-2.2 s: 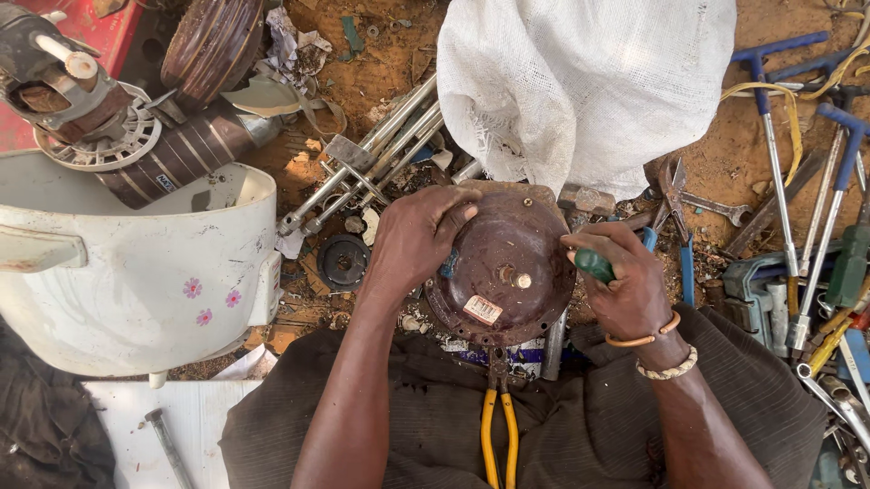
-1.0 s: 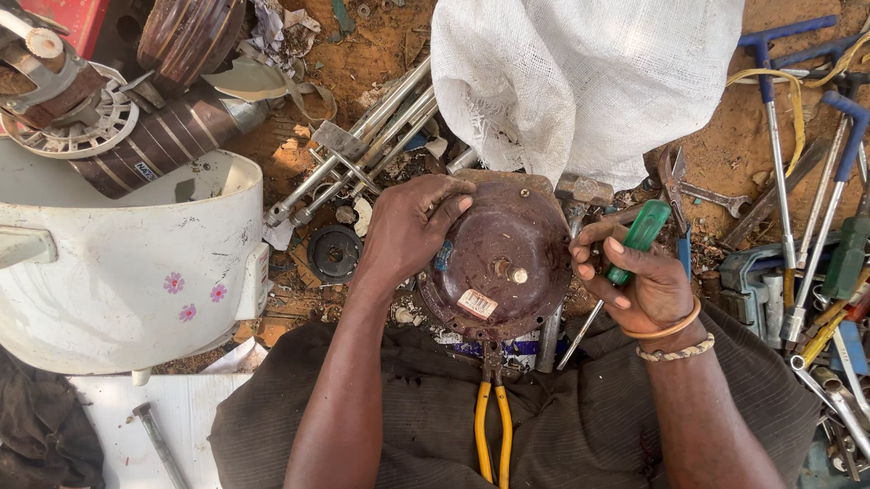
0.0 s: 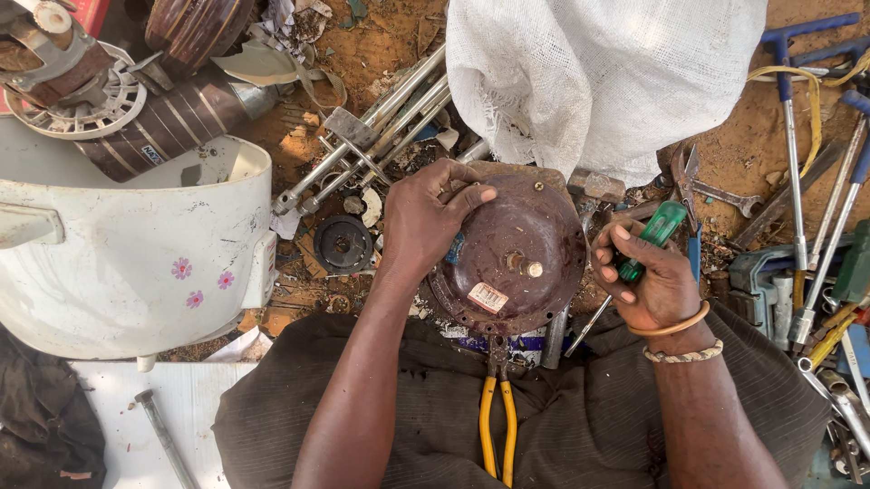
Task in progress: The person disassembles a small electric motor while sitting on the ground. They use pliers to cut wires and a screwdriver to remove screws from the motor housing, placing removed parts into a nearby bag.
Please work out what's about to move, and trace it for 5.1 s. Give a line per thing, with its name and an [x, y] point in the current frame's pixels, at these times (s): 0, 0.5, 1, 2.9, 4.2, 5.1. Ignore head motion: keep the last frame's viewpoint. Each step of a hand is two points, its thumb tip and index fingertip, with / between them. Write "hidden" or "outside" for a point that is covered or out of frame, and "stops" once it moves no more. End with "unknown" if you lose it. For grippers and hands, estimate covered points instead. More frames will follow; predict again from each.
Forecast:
round brown motor housing: [507, 257] [507, 258] [498, 253] [498, 253] [512, 248] [528, 246]
green-handled screwdriver: [633, 268] [630, 268] [642, 265] hidden [681, 395] [674, 389]
small brass-colored metal part: hidden hidden [395, 150] outside hidden hidden
left hand: [486, 194]/[476, 180] [486, 191]/[478, 175] [387, 151]/[407, 170] outside [505, 302]/[471, 270] [521, 327]/[578, 309]
right hand: [626, 234]/[613, 236] [624, 235]/[613, 235] [641, 226]/[624, 233] unknown

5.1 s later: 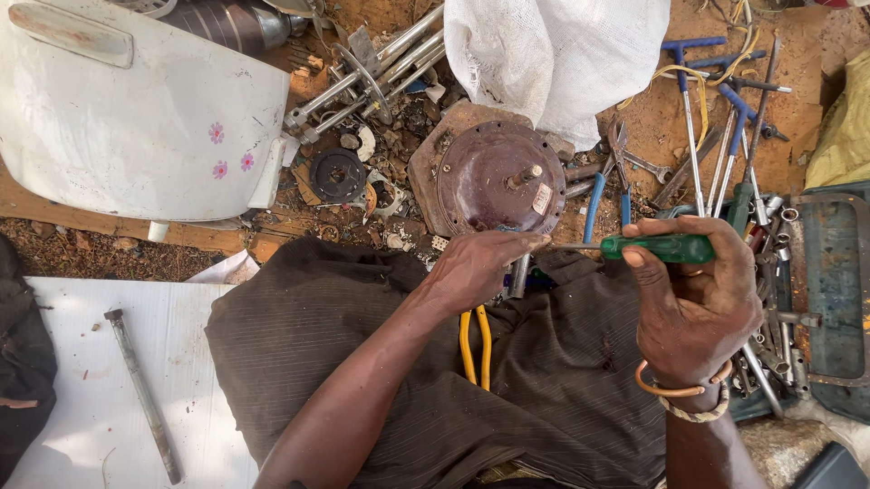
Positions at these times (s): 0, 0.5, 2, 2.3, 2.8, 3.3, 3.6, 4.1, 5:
round brown motor housing: [500, 183] [499, 183] [491, 185] [491, 186] [488, 176] [480, 174] stops
green-handled screwdriver: [623, 247] [613, 250] [602, 206] [595, 207] [615, 211] [607, 191] [615, 186] [612, 187] [621, 185]
left hand: [491, 262]/[540, 241] [494, 261]/[539, 239] [519, 200]/[471, 132] [518, 207]/[471, 134] [523, 186]/[471, 124] [432, 194]/[435, 183] [436, 202]/[431, 195] [432, 204]/[433, 194] [505, 226]/[523, 198]
right hand: [631, 246]/[679, 222] [609, 245]/[674, 230] [700, 191]/[661, 212] [684, 206]/[654, 233] [649, 237]/[666, 212] [632, 208]/[643, 192] [632, 196]/[661, 172] [612, 194]/[632, 148] [566, 191]/[592, 159]

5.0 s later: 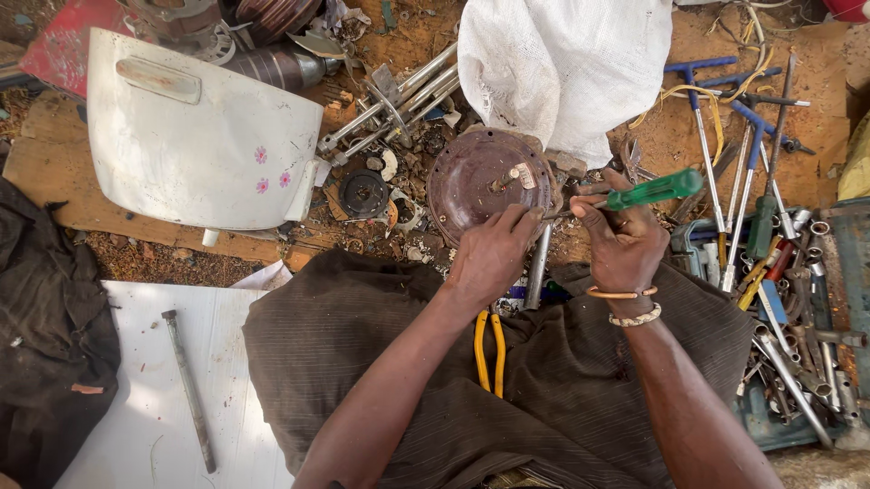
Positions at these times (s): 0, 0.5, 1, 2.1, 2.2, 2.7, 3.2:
round brown motor housing: [491, 187] [480, 187] [478, 186] [479, 184] [479, 185] stops
green-handled screwdriver: [625, 198] [585, 218] [597, 190] [573, 182] [571, 181] [630, 186] [518, 240]
left hand: [518, 240]/[533, 212] [525, 220]/[532, 209] [525, 217]/[526, 207] [522, 219]/[526, 199] [519, 220]/[524, 202] [488, 201]/[482, 204] [411, 173]/[401, 193]
right hand: [573, 204]/[597, 174] [543, 214]/[578, 178] [607, 172]/[581, 194] [551, 202]/[556, 187] [555, 202]/[555, 185] [608, 187]/[604, 187] [518, 241]/[511, 256]

